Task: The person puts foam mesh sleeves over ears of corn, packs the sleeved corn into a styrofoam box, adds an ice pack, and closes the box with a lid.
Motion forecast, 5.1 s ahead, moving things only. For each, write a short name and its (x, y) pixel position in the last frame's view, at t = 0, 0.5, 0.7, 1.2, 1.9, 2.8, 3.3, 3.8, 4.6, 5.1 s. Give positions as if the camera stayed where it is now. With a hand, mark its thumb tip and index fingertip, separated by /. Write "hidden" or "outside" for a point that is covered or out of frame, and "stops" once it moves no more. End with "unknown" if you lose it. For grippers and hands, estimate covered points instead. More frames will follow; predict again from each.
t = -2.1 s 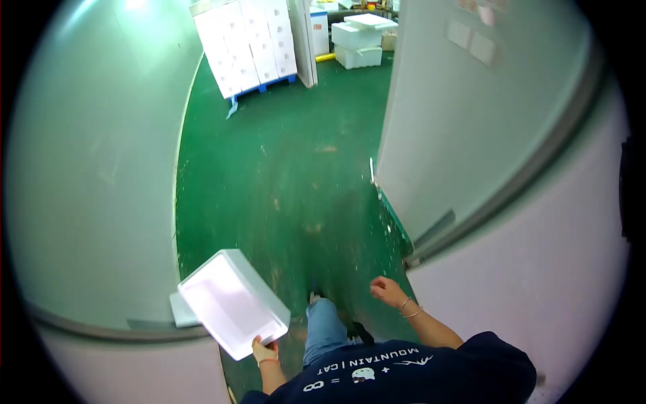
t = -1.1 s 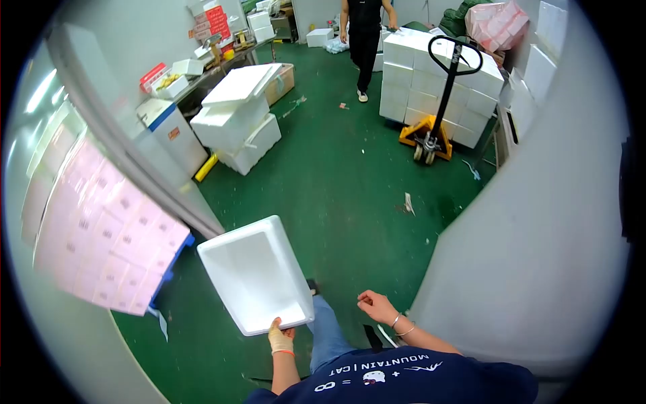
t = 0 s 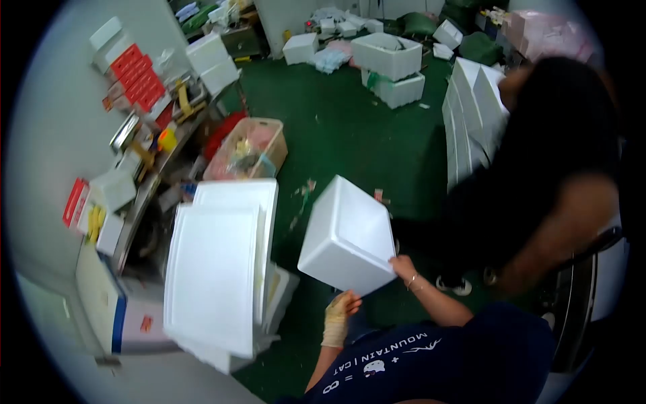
white styrofoam box: (348, 237) (404, 137) (410, 96) (436, 37) (466, 25) (441, 23) (423, 18) (389, 15) (361, 17) (355, 14)
left hand: (347, 294)/(351, 293) (305, 151)/(307, 156) (319, 156)/(320, 157) (374, 52)/(373, 54) (419, 34)/(418, 35) (421, 24)/(421, 26) (420, 32)/(420, 33) (379, 5)/(380, 7) (339, 20)/(337, 20) (334, 19)/(333, 19)
right hand: (388, 260)/(388, 264) (423, 158)/(426, 162) (424, 111)/(430, 115) (451, 44)/(453, 48) (473, 28)/(473, 30) (450, 19)/(452, 20) (432, 13)/(433, 14) (396, 9)/(398, 10) (360, 24)/(362, 25) (354, 20)/(356, 20)

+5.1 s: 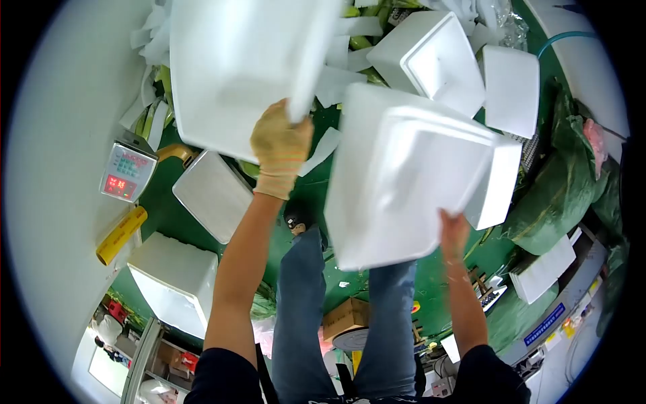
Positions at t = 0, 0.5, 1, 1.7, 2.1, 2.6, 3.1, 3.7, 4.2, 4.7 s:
white styrofoam box: (252, 66) (452, 1) hidden hidden hidden hidden hidden hidden hidden hidden
white styrofoam box: (404, 177) (508, 105) (468, 109) stops
plastic-wrapped ear of corn: (248, 169) (248, 169) (261, 171) (280, 140) (280, 140) (280, 140) (280, 140) (280, 140) (294, 149) (303, 138)
white foam mesh sleeve: hidden (328, 75) (291, 95) (280, 180) (284, 170) (294, 176) (296, 181) (283, 160) (274, 182) (300, 145)
left hand: (303, 114)/(288, 104) (402, 54)/(398, 33) (272, 170)/(259, 176) (289, 165)/(291, 159) (291, 159)/(295, 152) (290, 157)/(294, 153) (309, 178)/(303, 163) (273, 154)/(271, 150) (283, 160)/(292, 156) (283, 123)/(287, 121)
right hand: (441, 209)/(448, 209) (500, 194)/(495, 191) (319, 81)/(302, 65) (302, 158)/(298, 157) (306, 155)/(306, 151) (315, 150)/(310, 158) (306, 166)/(306, 162) (291, 146)/(291, 145) (284, 164)/(285, 164) (311, 121)/(309, 123)

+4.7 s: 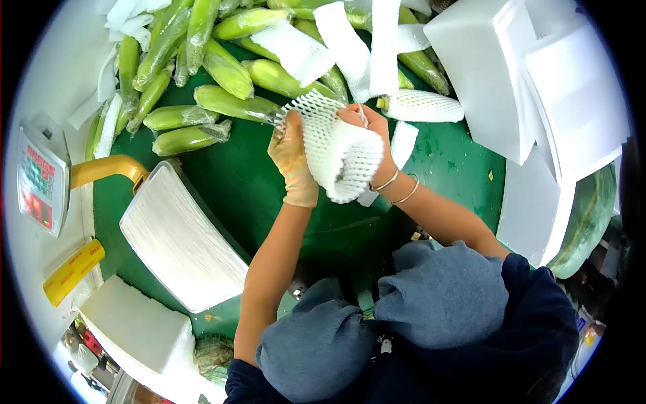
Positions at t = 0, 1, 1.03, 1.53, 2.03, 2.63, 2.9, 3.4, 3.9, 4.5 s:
plastic-wrapped ear of corn: (333, 141) (349, 191) (349, 191) (377, 179) (374, 193) stops
white foam mesh sleeve: (338, 146) (350, 195) (350, 195) (377, 184) (374, 199) stops
plastic-wrapped ear of corn: (281, 80) (281, 80) (281, 80) (281, 80) (281, 80) (273, 130) (273, 119) (302, 164) (319, 188) (347, 203)
white foam mesh sleeve: (402, 146) (402, 146) (402, 146) (421, 152) (335, 114) (326, 205) (276, 122) (300, 155) (321, 194) (350, 207)
white foam mesh sleeve: (295, 52) (295, 52) (295, 52) (295, 52) (295, 52) (295, 52) (295, 52) (295, 52) (295, 52) (346, 124)
left hand: (290, 115)/(297, 115) (355, 213)/(324, 189) (355, 212)/(322, 189) (395, 243)/(394, 239) (279, 107)/(274, 105) (277, 151)/(294, 139) (259, 100)/(254, 96) (273, 141)/(280, 146) (329, 204)/(297, 174) (356, 217)/(331, 189)
right hand: (344, 114)/(339, 119) (377, 228)/(380, 226) (385, 233)/(386, 229) (413, 145)/(403, 110) (316, 92)/(306, 97) (296, 132)/(298, 135) (280, 78)/(275, 83) (310, 125)/(313, 139) (296, 117)/(294, 94) (352, 182)/(323, 169)

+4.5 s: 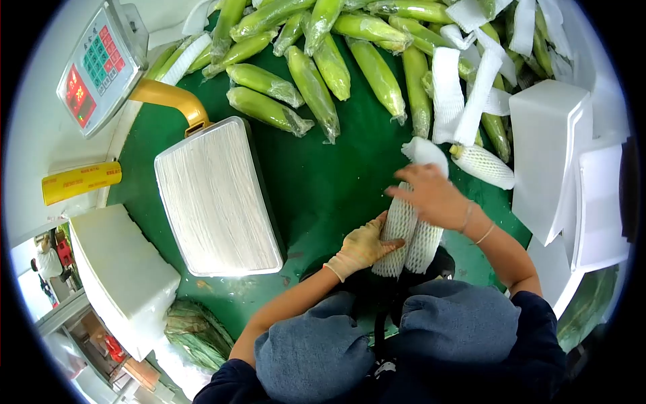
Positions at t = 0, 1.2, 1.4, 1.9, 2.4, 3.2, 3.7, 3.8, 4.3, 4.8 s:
plastic-wrapped ear of corn: (397, 227) (379, 206) stops
white foam mesh sleeve: (396, 232) (375, 212) stops
plastic-wrapped ear of corn: (313, 91) (313, 91) (313, 91) (344, 155) (406, 168) (401, 242) stops
white foam mesh sleeve: (426, 157) (309, 72) (322, 122) (339, 165) (406, 163) (398, 247) stops
plastic-wrapped ear of corn: (376, 78) (376, 78) (376, 78) (376, 78) (376, 78) (376, 78) (376, 78) (378, 68) (389, 117) (372, 162)
white foam mesh sleeve: (447, 94) (447, 94) (447, 94) (447, 94) (447, 94) (422, 173) (362, 117) (357, 128) (376, 122) (360, 168)
left hand: (401, 243)/(385, 209) (303, 93)/(304, 88) (322, 98)/(303, 102) (355, 176)/(354, 148) (388, 139)/(387, 144) (367, 138)/(369, 124) (374, 92)/(364, 85) (374, 100)/(379, 98) (352, 105)/(348, 101) (363, 185)/(347, 153)
right hand: (415, 210)/(397, 189) (342, 83)/(332, 84) (333, 103)/(339, 105) (360, 126)/(354, 138) (418, 144)/(420, 153) (431, 95)/(429, 86) (379, 90)/(387, 100) (389, 98)/(396, 110) (375, 109)/(371, 118) (489, 72)/(509, 60)

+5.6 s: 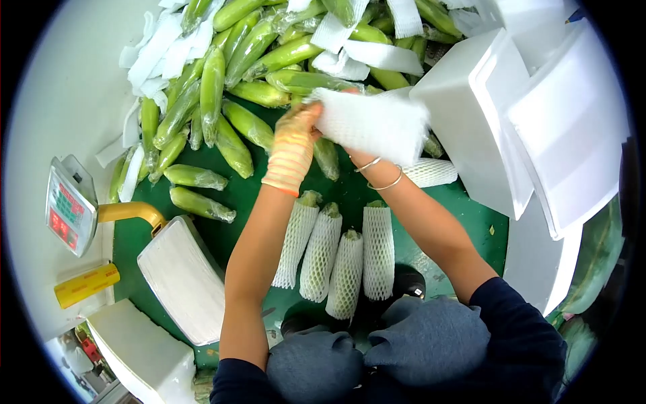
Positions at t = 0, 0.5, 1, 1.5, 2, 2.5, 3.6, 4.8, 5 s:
plastic-wrapped ear of corn: (343, 134) (343, 134) (391, 153) (340, 228) (346, 235) stops
white foam mesh sleeve: (368, 125) (344, 141) (403, 151) (342, 221) (348, 230) stops
plastic-wrapped ear of corn: (324, 154) (324, 154) (324, 154) (324, 154) (324, 154) (324, 154) (310, 166) (286, 161) (286, 161)
white foam mesh sleeve: (399, 94) (399, 94) (399, 94) (400, 95) (337, 180) (312, 160) (312, 162) (282, 167) (282, 167)
plastic-wrapped ear of corn: (311, 83) (311, 83) (311, 83) (311, 83) (311, 83) (311, 83) (311, 83) (327, 184) (332, 177)
white foam mesh sleeve: (384, 57) (384, 57) (384, 57) (384, 57) (384, 57) (384, 57) (400, 60) (314, 231) (323, 184)
left hand: (314, 101)/(318, 101) (343, 109)/(348, 115) (388, 128)/(393, 135) (353, 238)/(338, 219) (310, 156)/(316, 145) (327, 160)/(322, 153) (317, 182)/(290, 160) (324, 165)/(341, 159) (324, 187)/(321, 178)
right hand: (347, 97)/(340, 95) (359, 128)/(372, 138) (426, 139)/(426, 149) (406, 117)/(385, 92) (321, 138)/(322, 141) (329, 154)/(342, 164) (362, 52)/(350, 36) (331, 151)/(351, 155) (337, 136)/(335, 144)

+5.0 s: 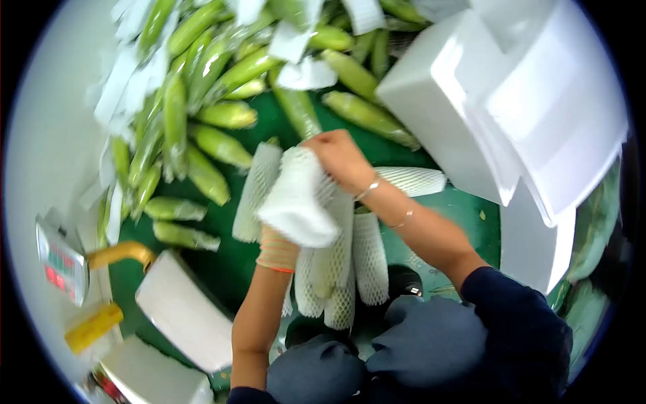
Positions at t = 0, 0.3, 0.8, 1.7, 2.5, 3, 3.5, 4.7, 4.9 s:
plastic-wrapped ear of corn: (308, 192) (290, 183) (344, 154) hidden (311, 202) stops
white foam mesh sleeve: (300, 200) (282, 178) (340, 158) hidden (310, 204) stops
plastic-wrapped ear of corn: (297, 106) (297, 106) (297, 106) (297, 106) (297, 106) (288, 100) (303, 135) (288, 177) (277, 194)
white foam mesh sleeve: (306, 74) (306, 74) (317, 68) (285, 208) (301, 139) (312, 141) (313, 126) (290, 171) (280, 189)
white foam mesh sleeve: (293, 38) (293, 38) (293, 38) (293, 38) (293, 38) (293, 38) (293, 38) (293, 34) (287, 138)
left hand: (302, 203)/(297, 194) (296, 192)/(285, 182) (344, 183)/(313, 158) (272, 181)/(271, 165) (314, 128)/(304, 115) (276, 110)/(283, 106) (278, 115)/(284, 117) (294, 216)/(272, 193) (286, 228)/(267, 202)
right hand: (305, 151)/(304, 159) (317, 167)/(318, 168) (282, 81)/(300, 58) (308, 173)/(305, 164) (309, 122)/(322, 128) (299, 89)/(303, 99) (311, 101)/(305, 114) (284, 64)/(270, 58) (295, 144)/(274, 118)

